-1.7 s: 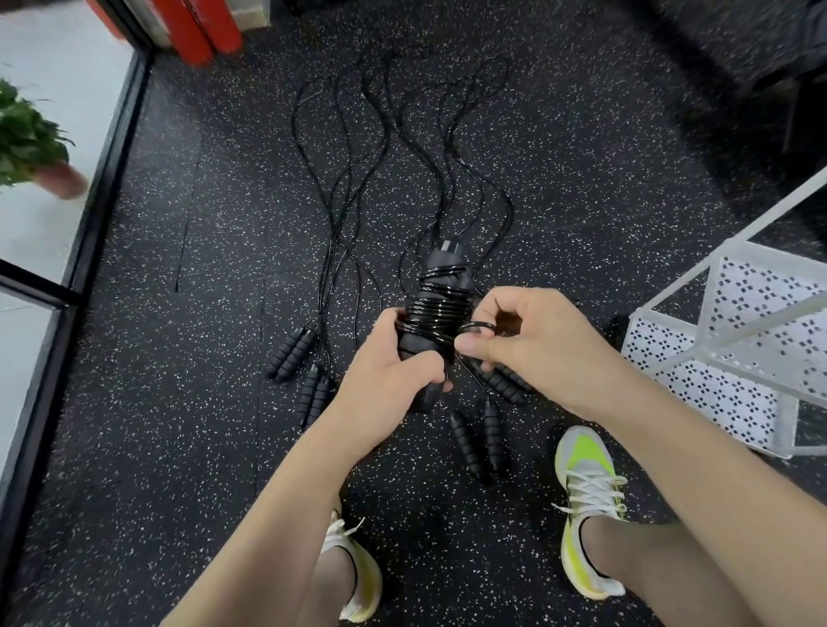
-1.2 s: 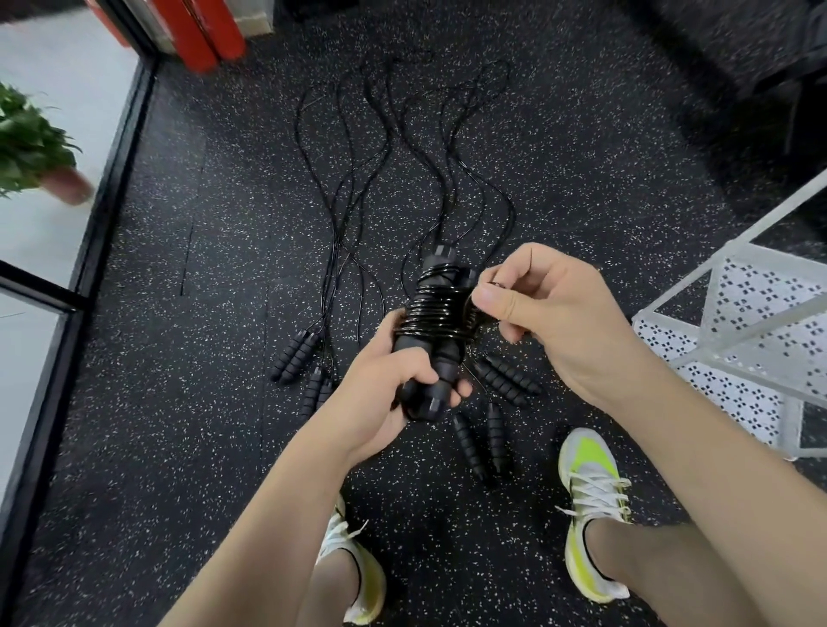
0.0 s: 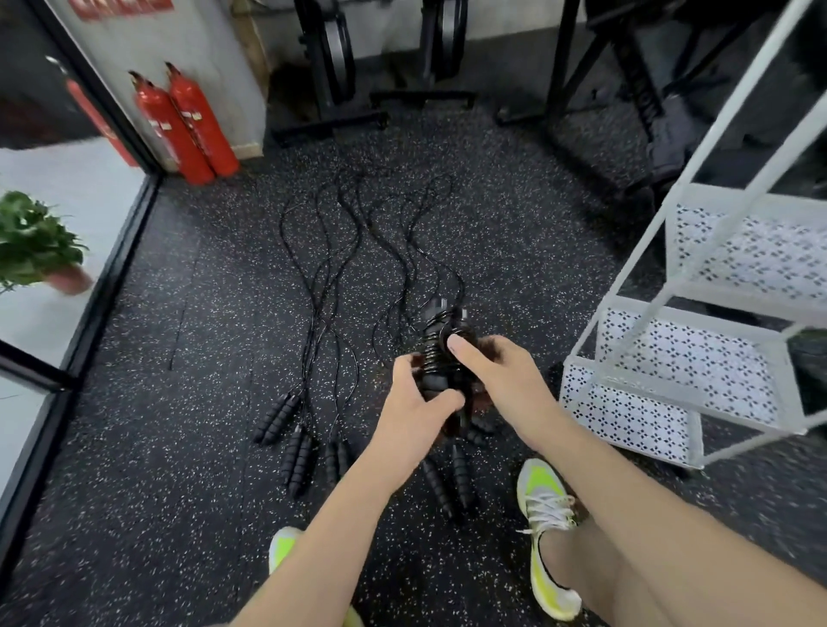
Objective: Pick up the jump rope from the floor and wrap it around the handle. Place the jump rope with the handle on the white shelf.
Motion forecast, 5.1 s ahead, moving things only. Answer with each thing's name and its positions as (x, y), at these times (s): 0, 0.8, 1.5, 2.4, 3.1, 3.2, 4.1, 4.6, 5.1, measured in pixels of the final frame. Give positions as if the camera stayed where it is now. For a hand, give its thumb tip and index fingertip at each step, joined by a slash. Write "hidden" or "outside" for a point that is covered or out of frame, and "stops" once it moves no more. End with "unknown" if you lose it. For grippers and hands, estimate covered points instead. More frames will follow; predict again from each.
black jump rope with foam handles: (443, 359) outside outside outside outside outside hidden hidden hidden
left hand: (465, 398)/(437, 360) outside outside outside outside outside (395, 442)/(402, 426) (420, 457)/(421, 449) (438, 473)/(428, 479)
right hand: (451, 337)/(460, 358) outside outside outside outside outside (445, 445)/(443, 457) (441, 461)/(446, 472) (451, 467)/(471, 456)

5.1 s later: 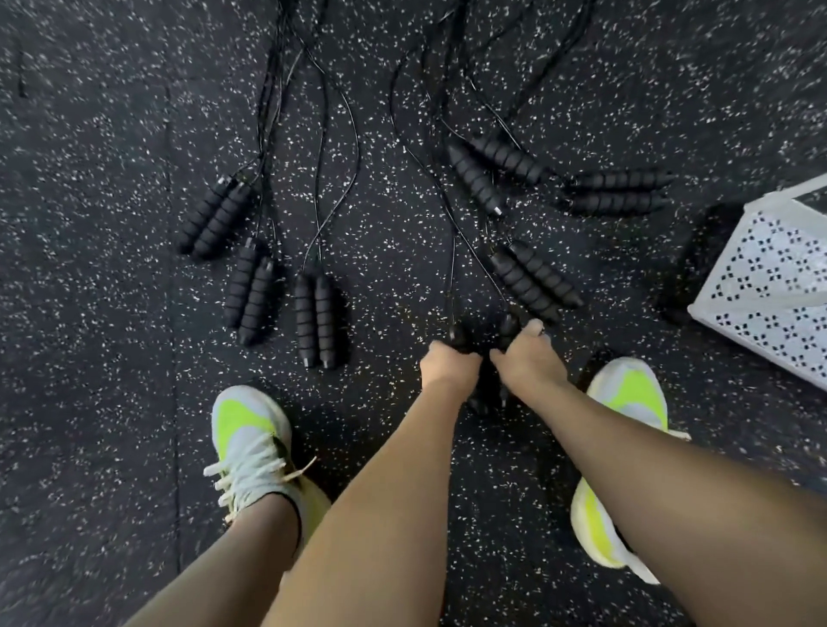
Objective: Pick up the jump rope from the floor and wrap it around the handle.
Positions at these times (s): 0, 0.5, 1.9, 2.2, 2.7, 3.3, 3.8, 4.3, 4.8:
black jump rope with foam handles: (483, 362) (447, 365) hidden (508, 318) hidden hidden hidden hidden hidden
left hand: (474, 358)/(454, 359) (456, 328)/(442, 345) unknown
right hand: (494, 350)/(528, 337) (440, 360)/(444, 357) unknown

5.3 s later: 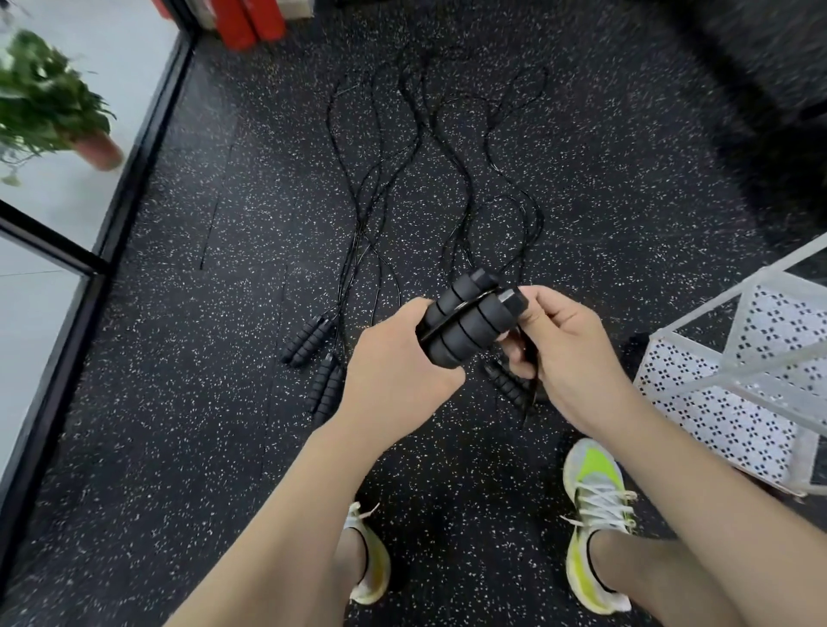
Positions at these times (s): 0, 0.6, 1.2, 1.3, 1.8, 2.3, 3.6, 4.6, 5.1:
black jump rope with foam handles: (442, 339) (419, 330) (456, 380) (459, 384) (473, 347) (439, 314) (478, 388) (438, 314) (426, 332)
left hand: (446, 365)/(436, 340) (405, 340)/(408, 313) (435, 384)/(464, 360) (442, 390)/(470, 368) (468, 380)/(499, 318) (442, 341)/(443, 305) (453, 397)/(477, 368) (433, 329)/(432, 308) (407, 344)/(413, 322)
right hand: (511, 294)/(497, 322) (460, 366)/(476, 378) (513, 350)/(506, 344) (518, 346)/(506, 341) (520, 292)/(497, 295) (478, 336)/(477, 366) (513, 346)/(507, 344) (475, 345)/(463, 363) (460, 389)/(438, 355)

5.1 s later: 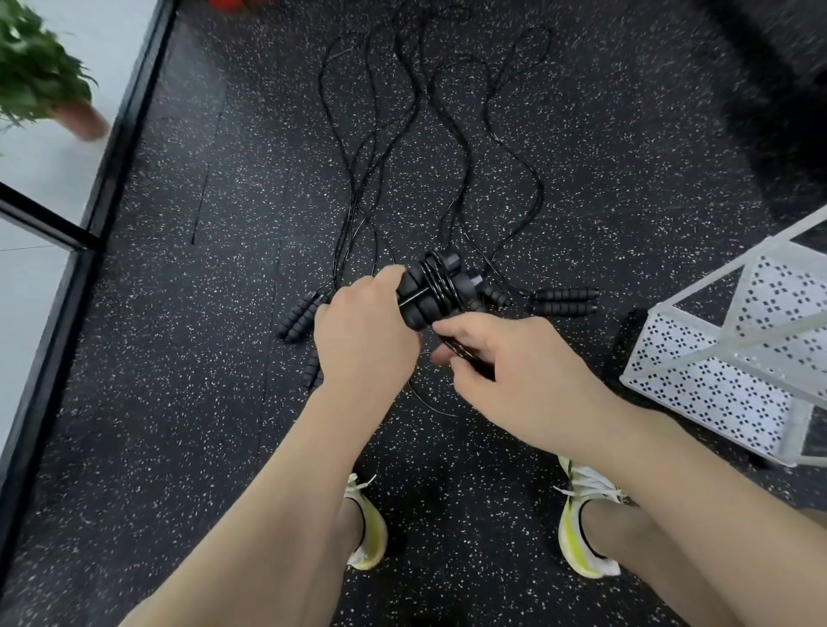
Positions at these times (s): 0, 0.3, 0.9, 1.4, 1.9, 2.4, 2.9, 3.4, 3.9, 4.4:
black jump rope with foam handles: (419, 300) (446, 333) (472, 362) (476, 361) (470, 309) (441, 289) (449, 293) (435, 297) (467, 327) (488, 353)
left hand: (400, 314)/(406, 291) (442, 341)/(451, 308) (456, 380)/(470, 351) (457, 378)/(480, 331) (459, 333)/(478, 259) (434, 309)/(427, 264) (444, 337)/(415, 250) (410, 331)/(411, 274) (438, 357)/(460, 294) (450, 369)/(491, 312)
right hand: (453, 356)/(431, 323) (469, 324)/(464, 322) (498, 309)/(492, 305) (511, 297)/(505, 294) (510, 322)/(493, 314) (468, 332)/(457, 360) (474, 335)/(463, 321) (469, 341)/(452, 317) (500, 309)/(500, 301) (512, 300)/(510, 295)

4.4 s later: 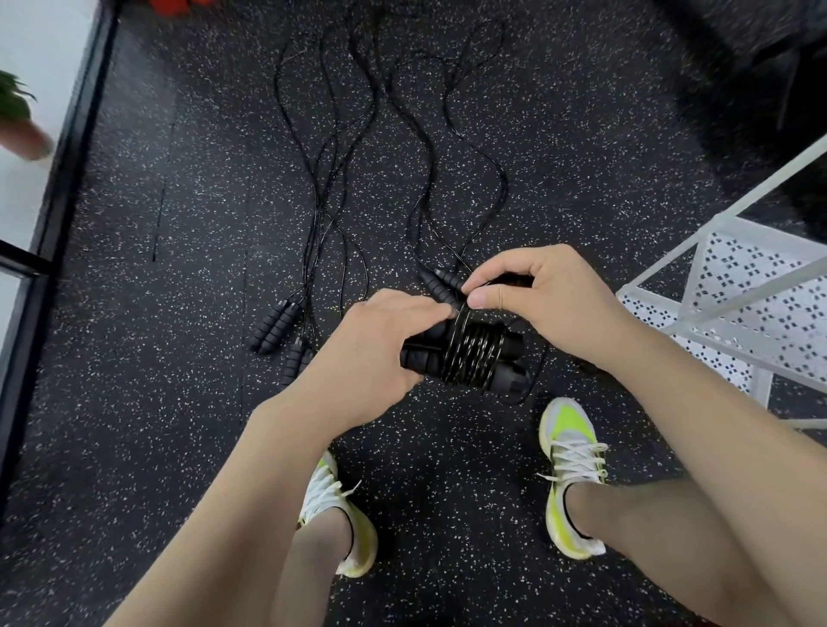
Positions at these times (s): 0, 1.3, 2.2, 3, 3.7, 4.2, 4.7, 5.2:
black jump rope with foam handles: (450, 350) (419, 278) (426, 322) (479, 313) (437, 221) (436, 183) (411, 194) (409, 214)
left hand: (415, 370)/(451, 309) (411, 319)/(395, 253) (411, 355)/(418, 303) (457, 368)/(463, 271) (444, 274)/(401, 204) (436, 235)/(396, 167) (418, 230)/(368, 165) (421, 256)/(382, 180)
right hand: (469, 296)/(466, 291) (442, 310)/(430, 328) (446, 325)/(447, 314) (480, 287)/(477, 294) (436, 267)/(439, 277) (414, 191)/(434, 248) (430, 256)/(419, 246) (445, 258)/(423, 246)

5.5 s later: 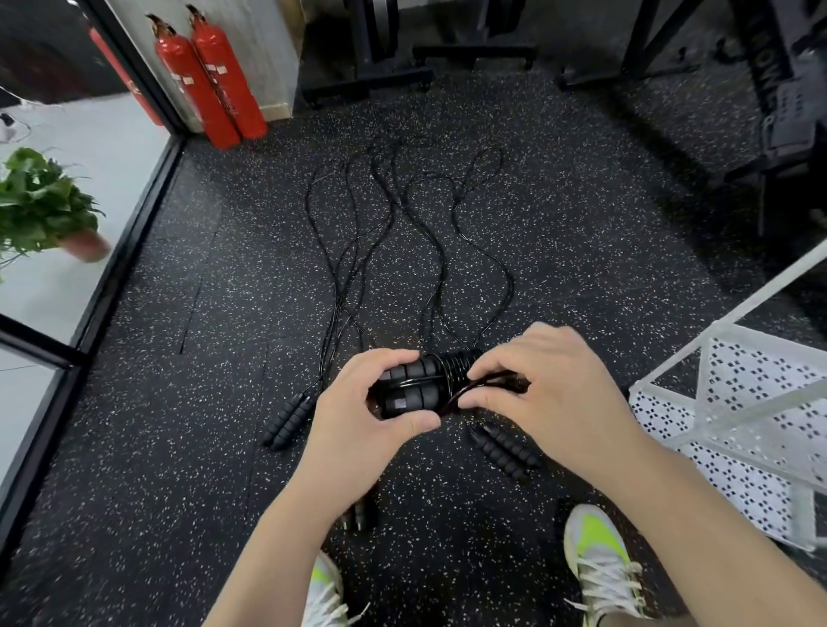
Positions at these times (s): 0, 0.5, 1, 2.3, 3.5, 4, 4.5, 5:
black jump rope with foam handles: (437, 381) (465, 448) (481, 442) (440, 352) (446, 358) (448, 373) stops
left hand: (437, 422)/(423, 352) (425, 484)/(438, 412) (431, 464)/(442, 383) (433, 402)/(424, 354) (440, 401)/(430, 360) (455, 409)/(442, 368) (449, 409)/(439, 375) (444, 409)/(439, 372)
right hand: (459, 395)/(469, 385) (467, 399)/(462, 388) (458, 398)/(451, 394) (431, 379)/(444, 418) (458, 388)/(457, 377) (458, 403)/(460, 391) (460, 402)/(457, 392) (454, 395)/(459, 394)

